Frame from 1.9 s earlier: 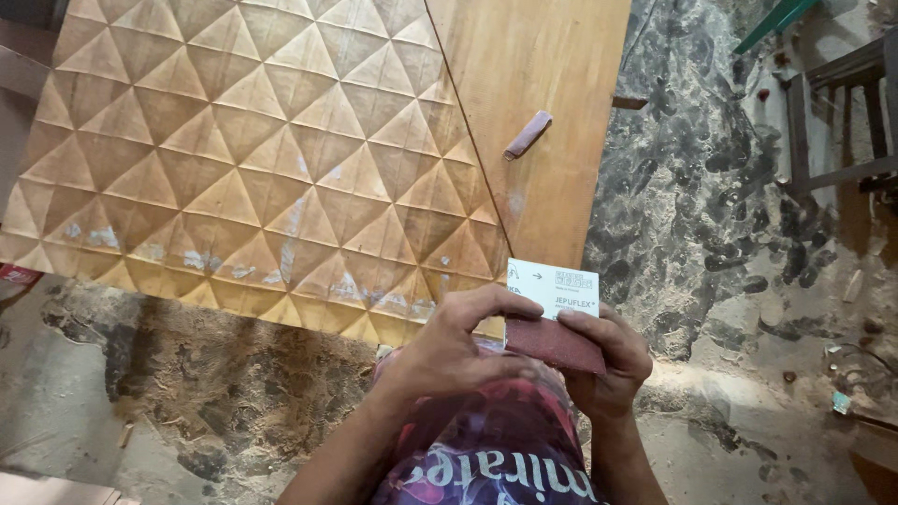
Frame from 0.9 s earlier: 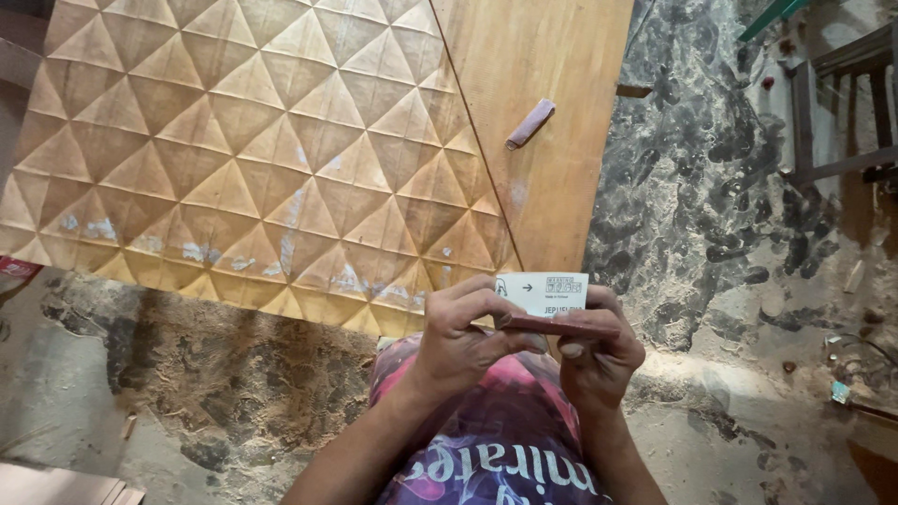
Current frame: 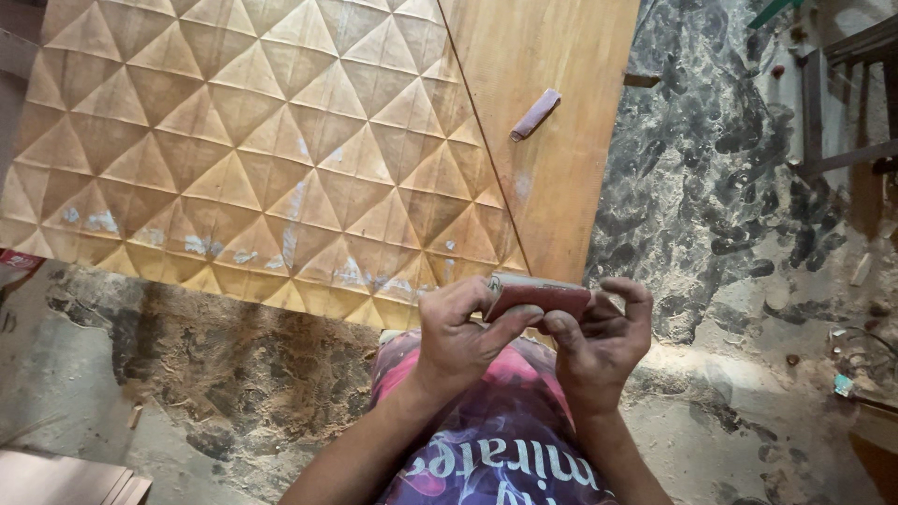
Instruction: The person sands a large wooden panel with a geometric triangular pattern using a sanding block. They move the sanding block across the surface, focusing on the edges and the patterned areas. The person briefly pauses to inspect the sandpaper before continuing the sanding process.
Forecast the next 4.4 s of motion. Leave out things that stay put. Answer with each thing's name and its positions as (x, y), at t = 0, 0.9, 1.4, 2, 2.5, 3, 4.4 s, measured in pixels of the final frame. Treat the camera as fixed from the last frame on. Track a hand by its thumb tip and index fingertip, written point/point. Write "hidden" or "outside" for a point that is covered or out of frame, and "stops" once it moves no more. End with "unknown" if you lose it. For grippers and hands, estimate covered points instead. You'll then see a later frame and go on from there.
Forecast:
folded reddish-brown sandpaper: (539, 299) (505, 294) (516, 297) (536, 291) (579, 311) (617, 358) (369, 494)
left hand: (534, 313)/(498, 316) (521, 297)/(519, 293) (532, 300)/(523, 305) (521, 300)/(515, 297) (566, 327)/(579, 314) (620, 397)/(634, 383) outside
right hand: (553, 316)/(596, 282) (538, 317)/(558, 313) (551, 302)/(541, 303) (541, 303)/(543, 281) (588, 336)/(594, 296) (656, 376)/(628, 317) (379, 502)/(383, 462)

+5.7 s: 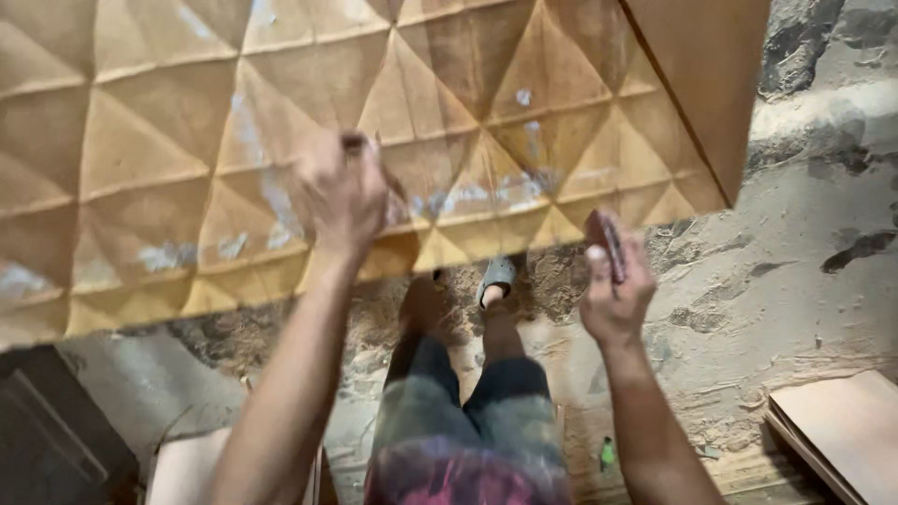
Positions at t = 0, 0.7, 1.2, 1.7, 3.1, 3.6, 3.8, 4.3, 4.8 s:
folded reddish-brown sandpaper: (605, 244) (559, 146) (559, 166) (566, 171) (574, 194) (572, 145) (571, 124) (575, 168) hidden
left hand: (366, 140)/(364, 141) (327, 55)/outside (333, 40)/(311, 12) (333, 41)/(303, 1) (331, 55)/(304, 1) (331, 49)/(309, 9) stops
right hand: (597, 246)/(607, 215) (555, 177)/(556, 129) (539, 199)/(557, 152) (544, 196)/(558, 154) (552, 201)/(564, 160) (551, 180)/(562, 136) (551, 171)/(565, 127) (555, 184)/(564, 141) (550, 183)/(557, 138)

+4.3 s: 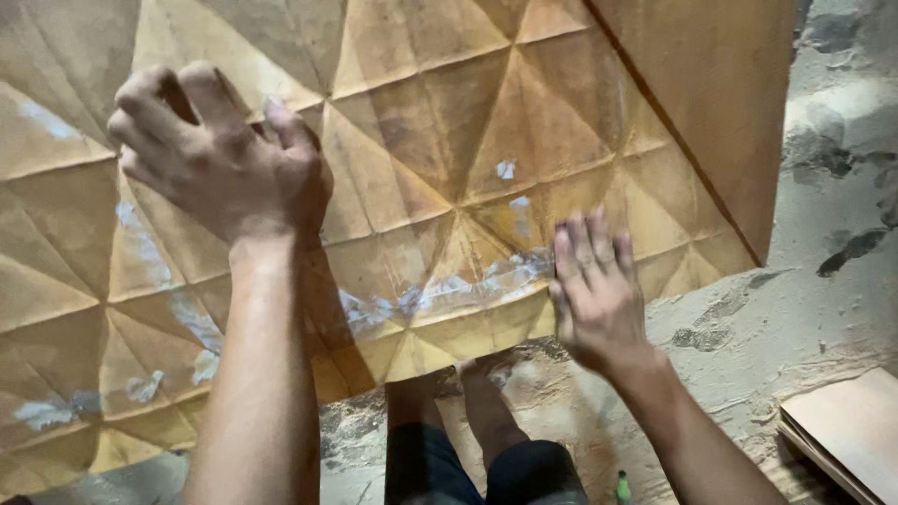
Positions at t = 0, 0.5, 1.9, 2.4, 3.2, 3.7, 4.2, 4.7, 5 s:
folded reddish-brown sandpaper: (575, 250) hidden (552, 224) (555, 235) (567, 245) (569, 214) (591, 318) (517, 396) (587, 425)
left hand: (246, 142)/(207, 101) (247, 140)/(206, 102) (251, 140)/(199, 102) (255, 141)/(202, 103) (247, 152)/(205, 102) (237, 146)/(199, 98) (245, 110)/(185, 84) (331, 205)/(253, 158) (430, 386)/(375, 355)
right hand: (552, 270)/(557, 218) (546, 268)/(548, 215) (560, 251)/(545, 213) (558, 254)/(544, 220) (515, 276)/(561, 214) (530, 253)/(565, 195) (620, 322)/(635, 274) (526, 388)/(526, 372) (584, 435)/(585, 404)

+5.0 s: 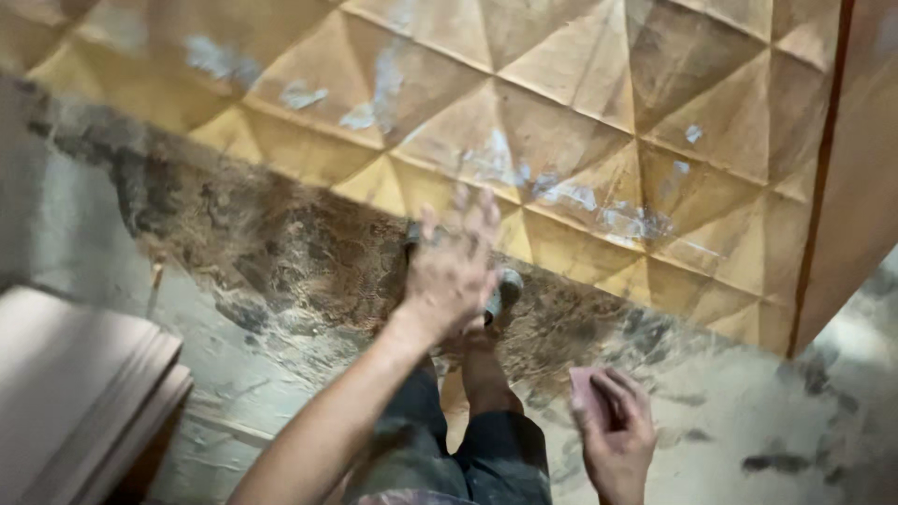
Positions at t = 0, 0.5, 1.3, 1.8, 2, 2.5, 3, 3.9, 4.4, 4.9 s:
folded reddish-brown sandpaper: (589, 397) (619, 462) outside (665, 452) (648, 426) (803, 392) (869, 431) outside outside outside
left hand: (507, 268)/(501, 204) (386, 396)/(372, 379) (391, 376)/(378, 361) (416, 314)/(400, 304) (419, 379)/(398, 358) (579, 409)/(549, 401) (607, 503)/(576, 489) outside outside/(487, 501) (543, 445)/(530, 434)
right hand: (581, 403)/(598, 379) (610, 482)/(614, 443) outside (663, 475)/(677, 449) (652, 424)/(660, 398) (810, 411)/(807, 390) (879, 443)/(872, 424) outside outside outside/(896, 499)

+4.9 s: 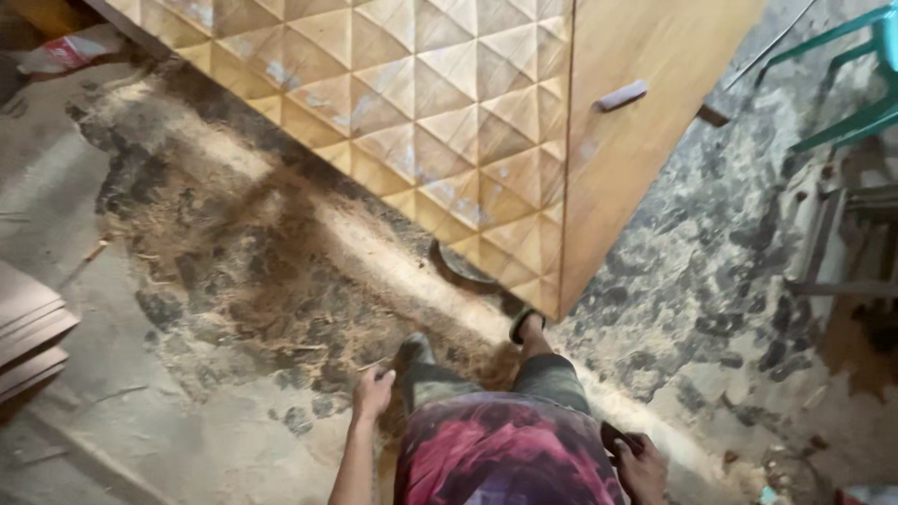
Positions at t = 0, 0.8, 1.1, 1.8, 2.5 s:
folded reddish-brown sandpaper: (617, 439) (766, 244) (745, 270) (722, 244) (649, 161)
left hand: (396, 363)/(389, 364) (577, 294)/(540, 290) (591, 293)/(545, 286) (590, 267)/(550, 262) (532, 234)/(497, 241)
right hand: (616, 431)/(619, 428) (774, 245)/(771, 235) (752, 270)/(747, 263) (724, 234)/(714, 234) (662, 157)/(640, 156)

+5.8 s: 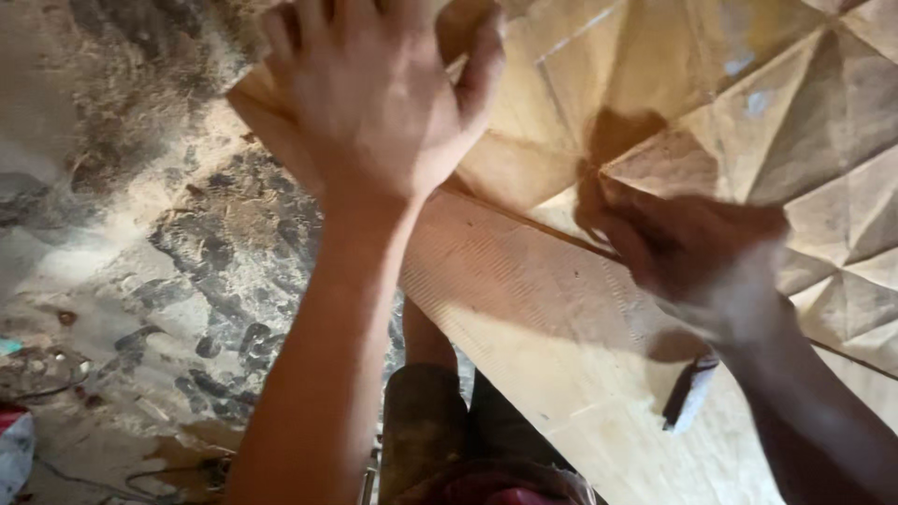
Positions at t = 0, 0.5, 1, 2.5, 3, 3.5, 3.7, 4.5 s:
folded reddish-brown sandpaper: (606, 199) (630, 201) (623, 211) (619, 220) (613, 208) (582, 202) (578, 201) (609, 182)
right hand: (599, 224)/(616, 208) (609, 237)/(625, 207) (596, 218)/(621, 207) (599, 232)/(618, 220) (578, 215)/(606, 201) (576, 221)/(593, 184) (561, 214)/(583, 201) (567, 211)/(592, 186)

